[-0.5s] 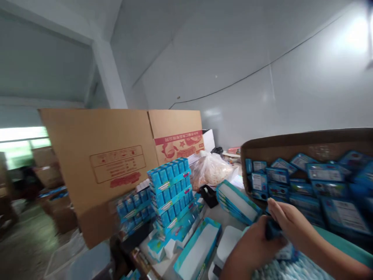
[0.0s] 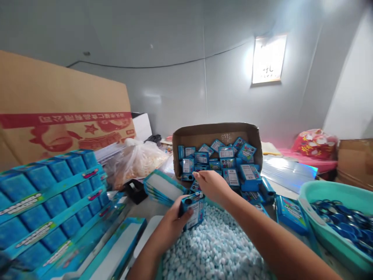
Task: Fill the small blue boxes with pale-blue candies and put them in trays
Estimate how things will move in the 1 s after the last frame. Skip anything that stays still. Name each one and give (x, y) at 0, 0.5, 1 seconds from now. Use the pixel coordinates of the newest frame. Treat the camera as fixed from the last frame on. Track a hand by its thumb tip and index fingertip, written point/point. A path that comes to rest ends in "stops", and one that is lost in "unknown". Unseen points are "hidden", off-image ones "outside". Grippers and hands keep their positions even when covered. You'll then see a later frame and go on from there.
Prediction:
right hand: (194, 173)/(201, 186) (195, 193)/(197, 199) (197, 195)/(199, 202)

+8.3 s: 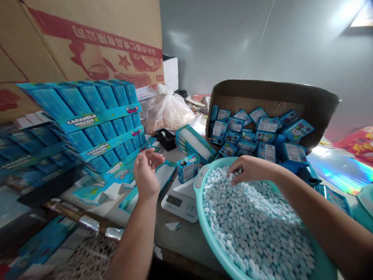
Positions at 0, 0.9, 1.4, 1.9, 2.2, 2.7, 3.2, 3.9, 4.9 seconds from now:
left hand: (141, 153)/(153, 151) (158, 154)/(162, 145) (179, 159)/(183, 157) (176, 159)/(179, 160) (157, 155)/(155, 149) (157, 210)/(162, 210) (154, 208)/(161, 208) (188, 159)/(188, 155) (178, 161)/(183, 152)
right hand: (231, 185)/(229, 181) (191, 160)/(190, 161) (185, 160)/(183, 160) (179, 161)/(178, 158) (176, 161)/(176, 158) (178, 165)/(180, 162) (212, 172)/(211, 170) (219, 197)/(214, 190) (189, 163)/(186, 160)

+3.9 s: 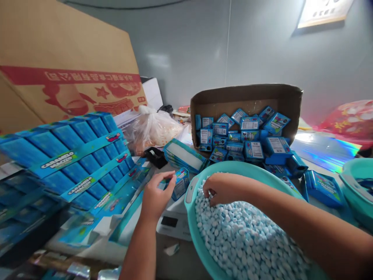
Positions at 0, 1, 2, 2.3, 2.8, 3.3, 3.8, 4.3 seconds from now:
left hand: (175, 175)/(174, 170) (161, 180)/(168, 169) (154, 174)/(166, 170) (154, 173)/(164, 169) (185, 185)/(189, 180) (181, 185)/(182, 184) (151, 178)/(164, 179) (150, 176)/(159, 175)
right hand: (212, 207)/(206, 199) (174, 179)/(171, 177) (204, 188)/(194, 185) (215, 216)/(206, 200) (215, 215)/(207, 203) (218, 214)/(208, 201) (218, 214)/(211, 202) (219, 208)/(214, 205)

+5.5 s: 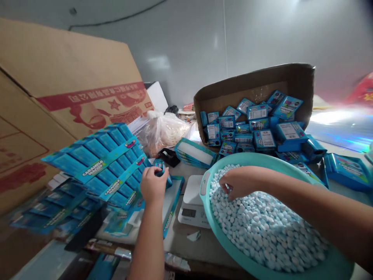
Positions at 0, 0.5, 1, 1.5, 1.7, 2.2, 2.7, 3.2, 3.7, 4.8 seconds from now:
small blue candy box: (162, 173) (170, 175) (169, 179) (176, 177) (177, 177) (174, 174) stops
small blue candy box: (245, 149) (245, 149) (245, 149) (245, 149) (245, 149) (241, 143) (237, 148) (231, 154) (220, 157) (232, 165)
left hand: (165, 168)/(161, 172) (174, 178)/(171, 175) (178, 179)/(174, 176) (182, 178)/(177, 177) (183, 177)/(177, 175) (170, 175)/(160, 172) (165, 214)/(153, 211) (237, 159)/(227, 151) (231, 162)/(220, 156) (235, 172)/(231, 161)
right hand: (232, 200)/(228, 195) (232, 202)/(223, 195) (234, 203)/(221, 194) (233, 204)/(220, 194) (235, 199)/(219, 187) (233, 146)/(233, 139) unknown

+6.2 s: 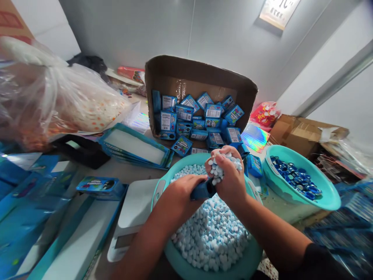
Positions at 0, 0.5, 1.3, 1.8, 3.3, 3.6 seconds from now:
handful of pale-blue candies: (223, 166) (220, 168) (218, 167) (216, 170) (216, 176) (212, 176)
right hand: (218, 155)/(223, 155) (217, 156)/(221, 156) (215, 159)/(220, 162) (214, 160)/(218, 165) (214, 161)/(213, 169) (214, 160)/(214, 169)

